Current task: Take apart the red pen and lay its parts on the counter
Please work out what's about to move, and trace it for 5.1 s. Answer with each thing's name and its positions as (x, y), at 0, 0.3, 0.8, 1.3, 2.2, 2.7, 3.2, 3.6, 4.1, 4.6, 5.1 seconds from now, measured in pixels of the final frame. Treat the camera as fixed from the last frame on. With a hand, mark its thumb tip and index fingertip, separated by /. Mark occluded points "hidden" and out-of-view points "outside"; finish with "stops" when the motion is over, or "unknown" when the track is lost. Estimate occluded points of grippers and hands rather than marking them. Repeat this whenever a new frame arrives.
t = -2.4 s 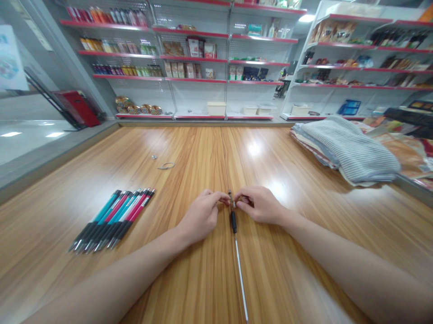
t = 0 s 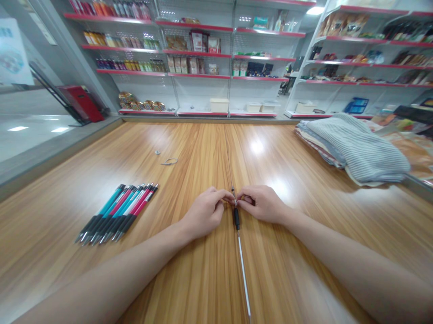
red pen barrel with black clip: hidden hidden hidden hidden hidden hidden hidden hidden (243, 255) (244, 262) outside
left hand: (222, 203)/(235, 201) (222, 203)/(235, 202) (223, 203)/(234, 201) (222, 203)/(235, 201) (222, 203)/(235, 201) (222, 203)/(234, 202) (221, 204)/(233, 203) (236, 219)/(243, 201) (233, 255)/(242, 253) (232, 237)/(236, 241) (237, 246)/(240, 255)
right hand: (241, 202)/(240, 203) (242, 202)/(240, 203) (242, 203)/(243, 204) (241, 202)/(240, 203) (241, 203)/(240, 204) (242, 204)/(241, 204) (245, 197)/(241, 199) (247, 222)/(238, 218) (254, 256)/(246, 257) (254, 263)/(238, 259) outside

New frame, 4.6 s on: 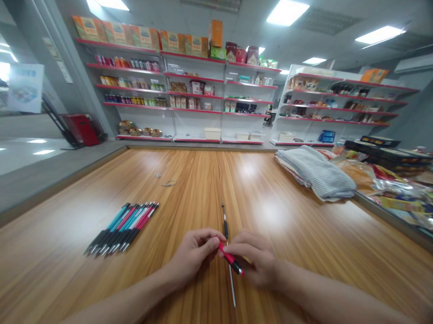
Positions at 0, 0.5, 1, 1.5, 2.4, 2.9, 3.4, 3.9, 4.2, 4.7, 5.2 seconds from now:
red pen barrel with black clip: (230, 258) outside outside outside outside (219, 273) (221, 259) (222, 263) stops
left hand: (221, 239)/(224, 246) (225, 246)/(227, 256) (223, 247)/(226, 257) (224, 249)/(226, 258) (206, 295)/(223, 301) (209, 253)/(223, 260) (213, 244)/(221, 244) (212, 256)/(223, 258) stops
right hand: (238, 259)/(225, 252) outside outside outside (232, 316)/(226, 317) (229, 315)/(224, 302) (230, 300)/(223, 291) (232, 299)/(227, 294) (233, 301)/(231, 300) stops

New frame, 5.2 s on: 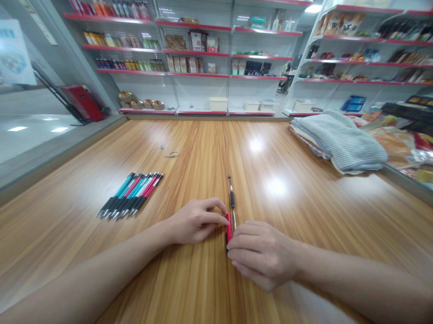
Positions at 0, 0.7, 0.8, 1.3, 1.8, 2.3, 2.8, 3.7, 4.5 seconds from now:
red pen with black grip: (149, 193) (149, 193) (147, 194) (158, 198) (163, 198) (204, 190) (222, 204) (228, 195) (232, 195)
left hand: (216, 224)/(229, 226) (203, 191)/(192, 174) (198, 187)/(186, 172) (191, 191)/(192, 174) (178, 194)/(180, 194) (207, 202)/(216, 196) (211, 213)/(218, 209) (211, 196)/(212, 199) (213, 199)/(214, 196)
right hand: (239, 263)/(238, 263) (248, 213)/(248, 221) (248, 214)/(248, 222) (247, 213)/(248, 223) (246, 214)/(247, 224) (246, 215)/(245, 221) (245, 201)/(241, 197) (252, 189)/(246, 188) (248, 197)/(244, 198)

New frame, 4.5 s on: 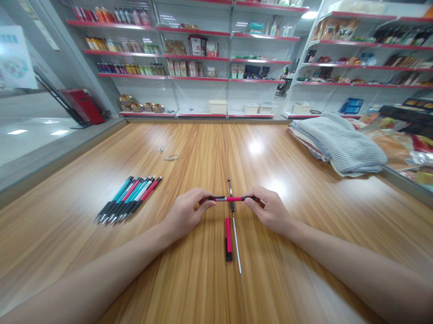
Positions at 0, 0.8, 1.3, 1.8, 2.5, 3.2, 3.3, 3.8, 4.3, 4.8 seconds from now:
red pen with black grip: (231, 199) (229, 202) (229, 203) (224, 200) (222, 203) (223, 211) (223, 209) (222, 212) stops
left hand: (213, 203)/(213, 200) (214, 208)/(217, 202) (213, 205)/(216, 203) (211, 202)/(212, 202) (211, 204)/(205, 215) (216, 217)/(225, 209) (214, 217)/(225, 209) (217, 219)/(223, 211) stops
right hand: (247, 200)/(244, 201) (248, 202)/(245, 210) (244, 206)/(241, 206) (247, 200)/(247, 212) (246, 202)/(248, 210) (241, 214)/(242, 214) (242, 210)/(245, 218) (242, 213)/(247, 220) (242, 216)/(245, 219) (242, 216)/(243, 217)

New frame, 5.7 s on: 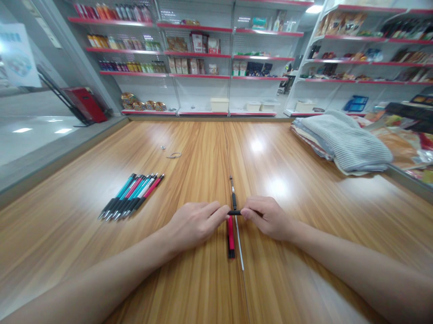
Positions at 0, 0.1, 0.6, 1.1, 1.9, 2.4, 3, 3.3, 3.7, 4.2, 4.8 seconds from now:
left hand: (223, 221)/(224, 214) (225, 221)/(223, 216) (227, 224)/(218, 222) (226, 222)/(219, 220) (227, 221)/(220, 223) (229, 224)/(225, 220) (228, 223)/(224, 218) (228, 222)/(223, 218) (228, 223)/(226, 217) (227, 225)/(228, 215) (226, 224)/(224, 220)
right hand: (244, 212)/(249, 221) (244, 212)/(250, 221) (243, 215)/(250, 224) (243, 218)/(254, 227) (241, 220)/(251, 229) (243, 220)/(251, 228) (244, 220)/(245, 222) (244, 221)/(244, 222) stops

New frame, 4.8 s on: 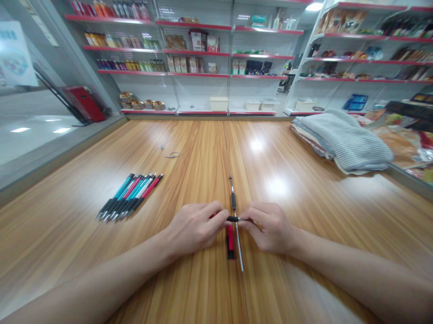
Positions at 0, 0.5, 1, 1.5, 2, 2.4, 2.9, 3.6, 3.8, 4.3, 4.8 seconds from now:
red pen with black grip: (229, 219) (227, 216) (220, 199) (215, 194) stops
small metal pen tip: hidden (242, 215) (241, 181) (239, 176) (237, 176) (234, 177) stops
left hand: (226, 224)/(223, 220) (222, 220)/(218, 218) (218, 204)/(214, 206) (212, 198)/(209, 202) (213, 200)/(209, 204) stops
right hand: (243, 224)/(245, 225) (245, 219)/(245, 220) (244, 180)/(243, 183) (243, 175)/(237, 174) (240, 177)/(236, 178) (240, 178)/(233, 178) (238, 177)/(233, 174) (239, 178)/(232, 173) (238, 178)/(232, 173) (239, 178)/(231, 177) (238, 178)/(231, 177)

